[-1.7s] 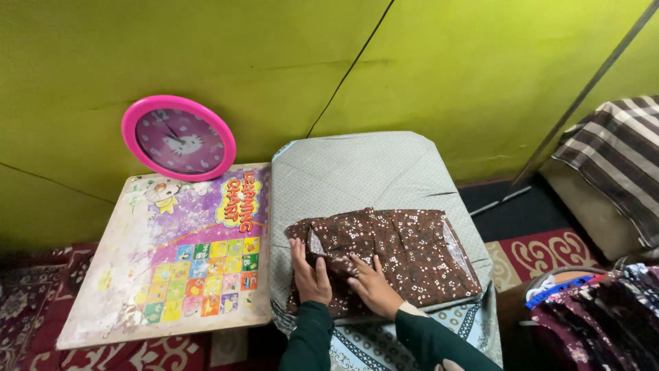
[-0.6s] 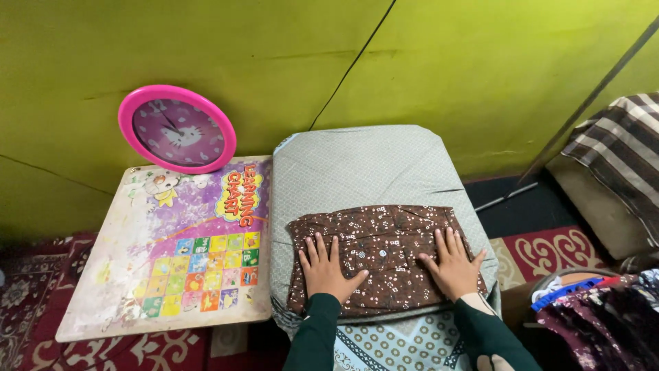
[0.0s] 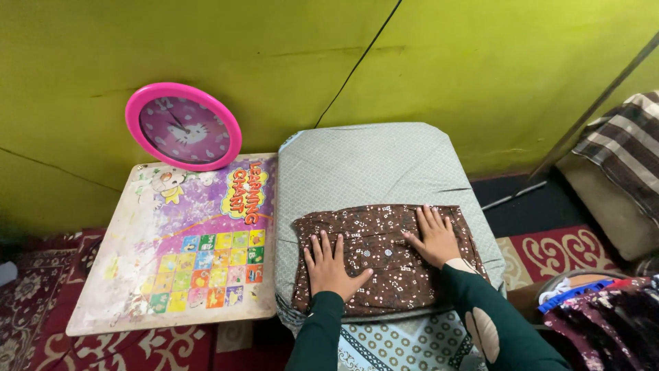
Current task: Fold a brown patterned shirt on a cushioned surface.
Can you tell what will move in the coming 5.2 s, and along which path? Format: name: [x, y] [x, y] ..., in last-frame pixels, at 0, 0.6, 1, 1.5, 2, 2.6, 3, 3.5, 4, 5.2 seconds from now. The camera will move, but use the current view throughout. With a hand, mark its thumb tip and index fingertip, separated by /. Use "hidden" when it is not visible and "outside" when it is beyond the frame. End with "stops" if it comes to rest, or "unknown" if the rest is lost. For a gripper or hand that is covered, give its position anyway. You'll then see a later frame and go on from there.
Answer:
brown patterned shirt: [386, 259] [381, 263] [382, 257] [387, 261] [387, 259] [388, 258] [383, 258] [378, 258] [358, 261] [351, 258]
left hand: [371, 271]/[339, 235] [369, 299]/[348, 255] [366, 312]/[344, 255] [354, 281]/[328, 246] [360, 293]/[334, 249] [361, 293]/[334, 248] [360, 292]/[334, 248] stops
right hand: [403, 234]/[417, 209] [458, 308]/[449, 278] [472, 271]/[469, 270] [381, 279]/[373, 248] [360, 250]/[369, 220] [376, 298]/[381, 253] [453, 278]/[477, 252] [454, 259]/[453, 227] [400, 263]/[386, 234] [363, 269]/[373, 235]

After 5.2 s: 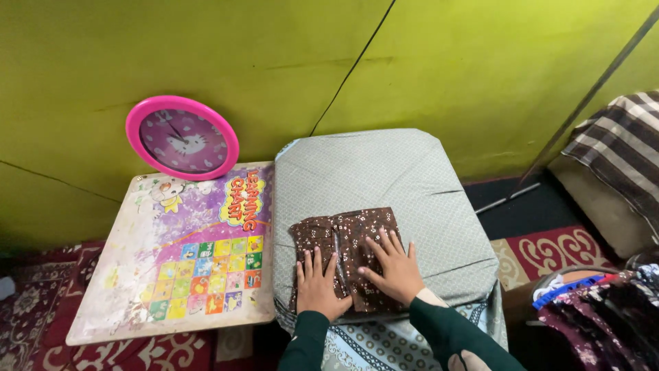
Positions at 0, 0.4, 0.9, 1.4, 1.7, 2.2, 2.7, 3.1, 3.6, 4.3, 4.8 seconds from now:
brown patterned shirt: [348, 261] [348, 260] [348, 262] [349, 261] [351, 262] [343, 262] [367, 225] [363, 262] stops
left hand: [354, 293]/[332, 253] [351, 295]/[332, 254] [355, 285]/[332, 255] [354, 283]/[343, 251] [346, 264]/[345, 238] [327, 223]/[329, 217] [322, 274]/[327, 269] [354, 293]/[345, 287] [367, 280]/[342, 248] [369, 272]/[339, 240] [374, 279]/[346, 244]
right hand: [360, 271]/[369, 238] [358, 278]/[368, 243] [382, 261]/[403, 241] [366, 273]/[385, 243] [395, 267]/[403, 249] [399, 275]/[392, 253] [416, 241]/[404, 232] [402, 277]/[395, 256] [373, 267]/[379, 240] [368, 246]/[371, 238] [377, 261]/[384, 235]

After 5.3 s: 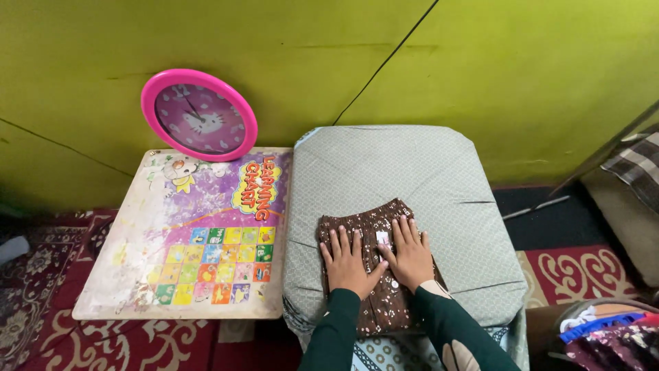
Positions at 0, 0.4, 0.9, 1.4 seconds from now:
brown patterned shirt: [377, 266] [378, 270] [388, 267] [245, 251]
left hand: [385, 264]/[357, 231] [364, 266]/[335, 240] [348, 288]/[336, 262] [201, 254]/[207, 228]
right hand: [379, 246]/[394, 221] [406, 253]/[418, 227] [424, 274]/[417, 246] [290, 265]/[284, 241]

